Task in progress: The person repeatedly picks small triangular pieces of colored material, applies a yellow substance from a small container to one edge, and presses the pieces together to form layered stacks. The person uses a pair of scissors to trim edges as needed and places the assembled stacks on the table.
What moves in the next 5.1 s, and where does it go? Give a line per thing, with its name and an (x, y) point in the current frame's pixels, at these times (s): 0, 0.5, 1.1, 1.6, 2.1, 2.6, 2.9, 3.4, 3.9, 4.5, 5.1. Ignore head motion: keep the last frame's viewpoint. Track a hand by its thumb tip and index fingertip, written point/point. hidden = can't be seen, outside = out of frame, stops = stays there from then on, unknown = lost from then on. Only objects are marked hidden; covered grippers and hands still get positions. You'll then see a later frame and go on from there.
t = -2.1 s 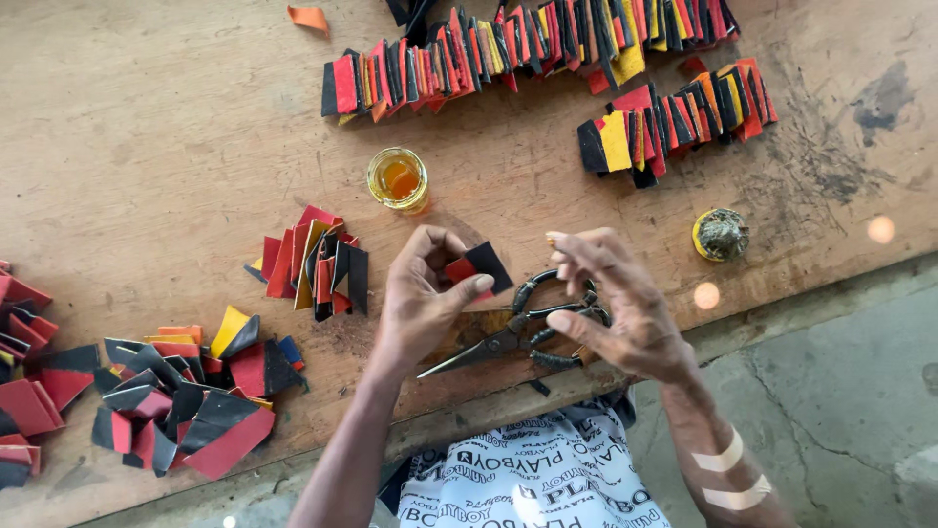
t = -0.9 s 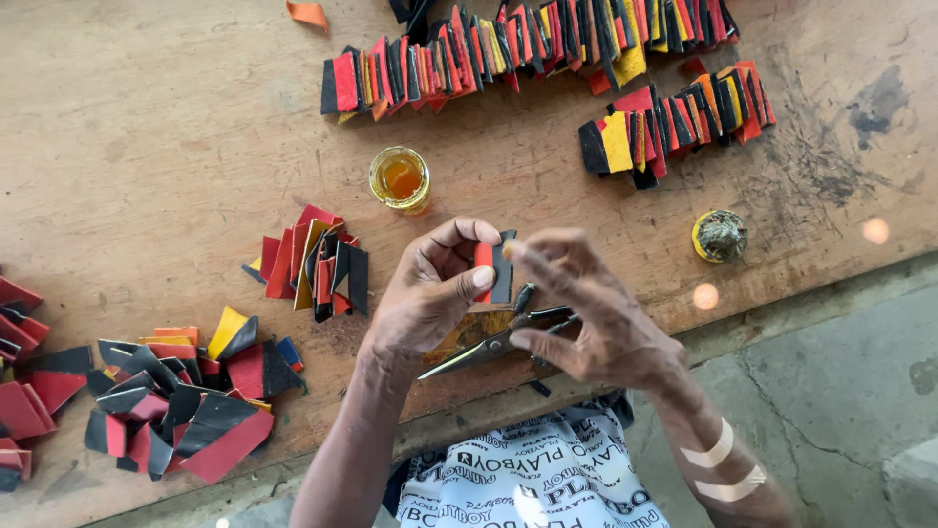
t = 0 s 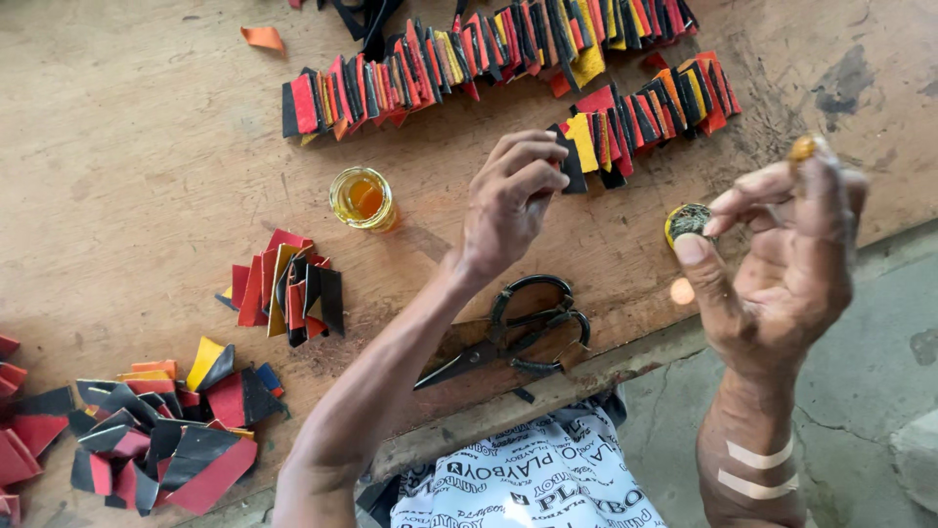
short black strip piece: (331, 301) (331, 301) (331, 301) (335, 303) (358, 313) (379, 298) (436, 291) (451, 278) (423, 289) (440, 297) (438, 303)
black and tan piece: (314, 290) (314, 290) (318, 293) (322, 295) (337, 305) (356, 285) (411, 286) (426, 277) (418, 274) stops
left hand: (562, 182)/(563, 180) (541, 171)/(576, 161) (300, 305)/(272, 263) (294, 296)/(283, 260) (297, 299)/(281, 260) (284, 311)/(257, 286) (373, 334)/(346, 318) (336, 323)/(325, 315) (397, 311)/(392, 297) (424, 291)/(433, 262) (420, 307)/(424, 266)
right hand: (690, 236)/(799, 170) (677, 243)/(763, 168) (341, 337)/(322, 275) (331, 325)/(315, 251) (353, 307)/(330, 262) (374, 286)/(360, 247) (427, 283)/(417, 239) (446, 279)/(449, 213) (433, 260)/(383, 220) (417, 242)/(384, 215) (471, 362)/(446, 271)

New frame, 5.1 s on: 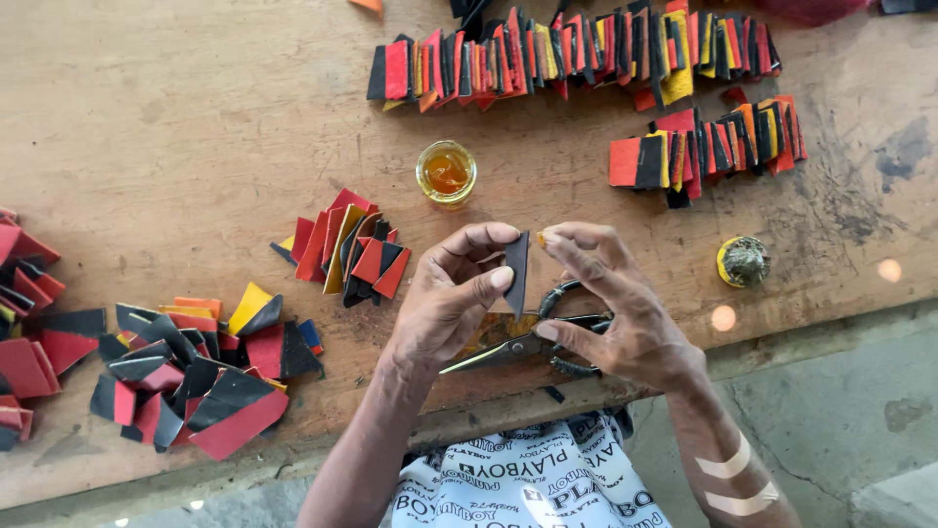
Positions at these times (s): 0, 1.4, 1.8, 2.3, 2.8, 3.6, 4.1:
short black strip piece: (517, 274) (526, 242) (577, 259) (650, 157) stops
black and tan piece: (482, 247) (482, 247) (482, 247) (482, 247) (500, 257) (530, 273) (528, 260)
left hand: (502, 275)/(507, 237) (521, 258)/(519, 204) (591, 267)/(594, 248) (635, 183)/(654, 165) (560, 237)/(578, 206) (522, 271)/(523, 239) (518, 267)/(521, 224)
right hand: (540, 337)/(546, 242) (555, 313)/(543, 295) (729, 218)/(808, 160) (773, 261)/(850, 215) (721, 266)/(779, 206) (580, 302)/(590, 241) (560, 294)/(563, 247)

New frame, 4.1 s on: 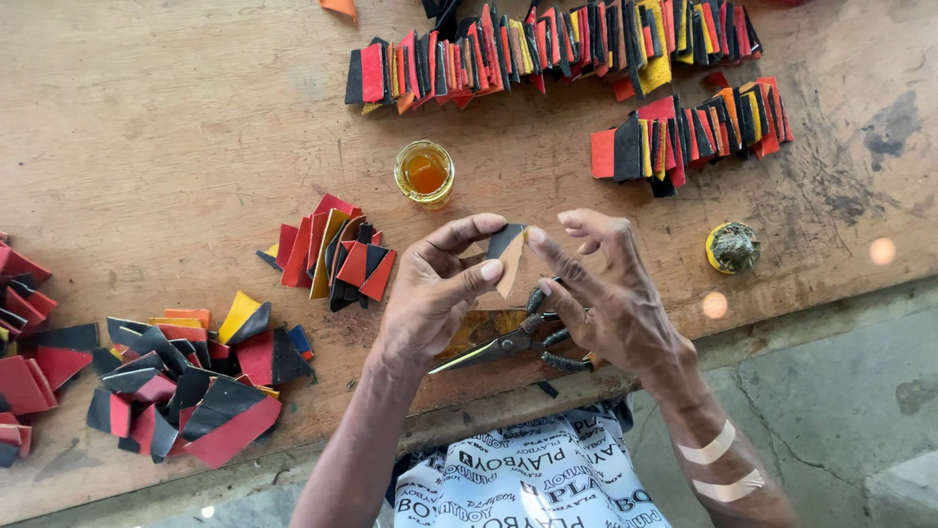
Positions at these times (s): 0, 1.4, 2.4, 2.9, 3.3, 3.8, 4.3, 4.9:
black and tan piece: (506, 258) (526, 234) (614, 151) (622, 155) stops
red triangular piece with black edge: (378, 273) (378, 273) (378, 273) (378, 273) (380, 272) (437, 273) (454, 276) (459, 277)
small red and black quadrilateral piece: (359, 263) (359, 263) (359, 263) (359, 263) (362, 267) (421, 271) (437, 267) (437, 267)
left hand: (494, 266)/(496, 223) (543, 244)/(533, 207) (583, 190)/(621, 162) (354, 257)/(355, 237) (372, 305)/(354, 241) (376, 311)/(359, 252) (464, 298)/(437, 266) (450, 279)/(443, 274)
right hand: (541, 291)/(536, 244) (674, 222)/(751, 154) (690, 251)/(749, 194) (432, 306)/(420, 256) (388, 283)/(369, 226) (438, 264)/(418, 223) (460, 228)/(434, 182) (463, 188)/(435, 187)

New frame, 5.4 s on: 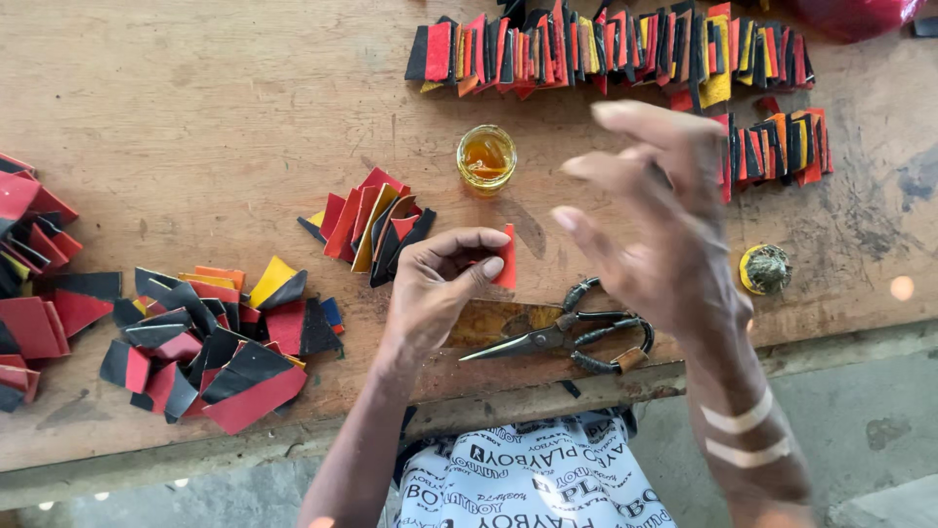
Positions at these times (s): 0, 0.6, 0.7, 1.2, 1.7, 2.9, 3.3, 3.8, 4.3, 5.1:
red triangular piece with black edge: (504, 258) (535, 269) (534, 269) (565, 246) (676, 183) (666, 169) stops
small red and black quadrilateral piece: (482, 249) (482, 249) (482, 249) (482, 249) (482, 249) (488, 252) (536, 271) (539, 270) (538, 253) (549, 260)
left hand: (502, 263)/(504, 236) (522, 274)/(530, 242) (523, 272)/(530, 238) (553, 253)/(560, 218) (660, 185)/(679, 180) (511, 263)/(495, 235) (540, 265)/(542, 243) (541, 263)/(543, 239) (540, 249)/(542, 224) (555, 257)/(558, 232)
right hand: (554, 220)/(566, 180) (543, 339)/(562, 235) (546, 339)/(563, 248) (569, 348)/(569, 310) (795, 308)/(851, 270) (596, 328)/(605, 252) (569, 326)/(583, 249) (571, 315)/(575, 281) (558, 340)/(560, 317) (579, 317)/(572, 300)

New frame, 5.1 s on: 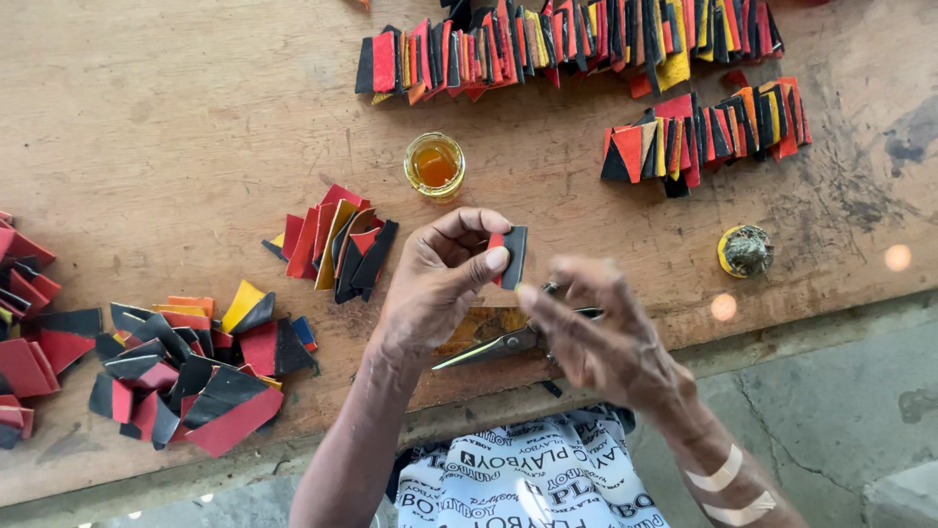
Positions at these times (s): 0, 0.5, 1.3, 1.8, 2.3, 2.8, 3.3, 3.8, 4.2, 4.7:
small red and black quadrilateral piece: (507, 257) (605, 207) (616, 152) stops
long black strip piece: (375, 257) (375, 257) (375, 257) (375, 257) (375, 257) (359, 266) (341, 277) (425, 288) (459, 284) (453, 249)
left hand: (500, 255)/(504, 228) (588, 222)/(590, 216) (598, 231)/(631, 202) (386, 244)/(366, 194) (398, 284)/(366, 225) (380, 287)/(406, 263) (333, 265)/(309, 249) (410, 284)/(411, 245) (445, 281)/(453, 239) (441, 253)/(445, 204)
right hand: (541, 312)/(517, 298) (735, 210)/(801, 157) (710, 234)/(819, 168) (435, 228)/(466, 80) (437, 213)/(398, 82) (430, 217)/(402, 161) (437, 212)/(406, 162) (464, 342)/(450, 243) (487, 344)/(473, 236) (496, 342)/(459, 319)

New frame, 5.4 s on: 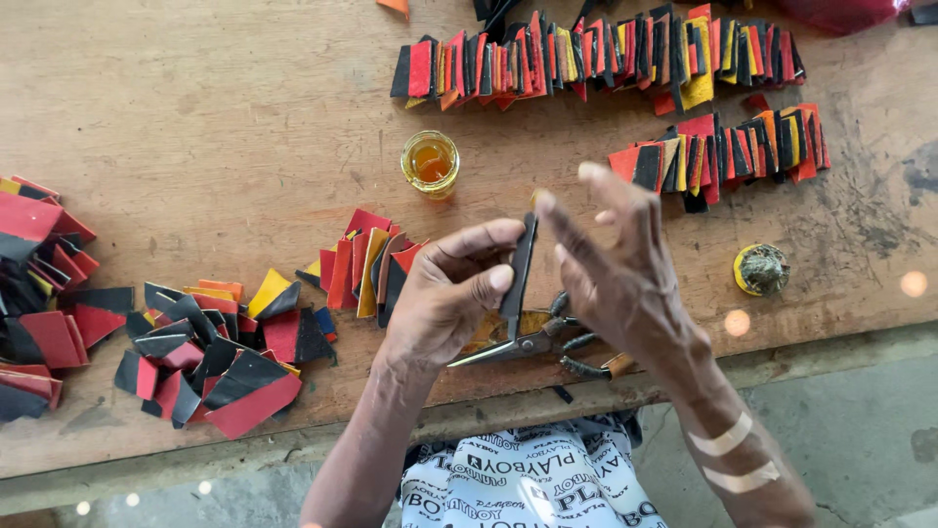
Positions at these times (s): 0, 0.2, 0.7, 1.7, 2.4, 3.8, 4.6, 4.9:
long black strip piece: (519, 274) (553, 291) (652, 169) hidden (641, 162) stops
orange-red and black pointed piece: (402, 273) (402, 273) (402, 273) (420, 278) (397, 274) (440, 256) (452, 248) (475, 275)
left hand: (504, 274)/(512, 226) (539, 289)/(541, 247) (638, 187)/(655, 178) (414, 294)/(413, 241) (405, 274)/(392, 257) (430, 258)/(431, 221) (441, 253)/(444, 213) (467, 272)/(476, 234)
right hand: (560, 243)/(546, 205) (646, 188)/(681, 127) (782, 225)/(846, 170) (536, 252)/(513, 184) (468, 183)/(429, 156) (478, 318)/(451, 229) (503, 281)/(463, 267) (512, 251)/(495, 205)

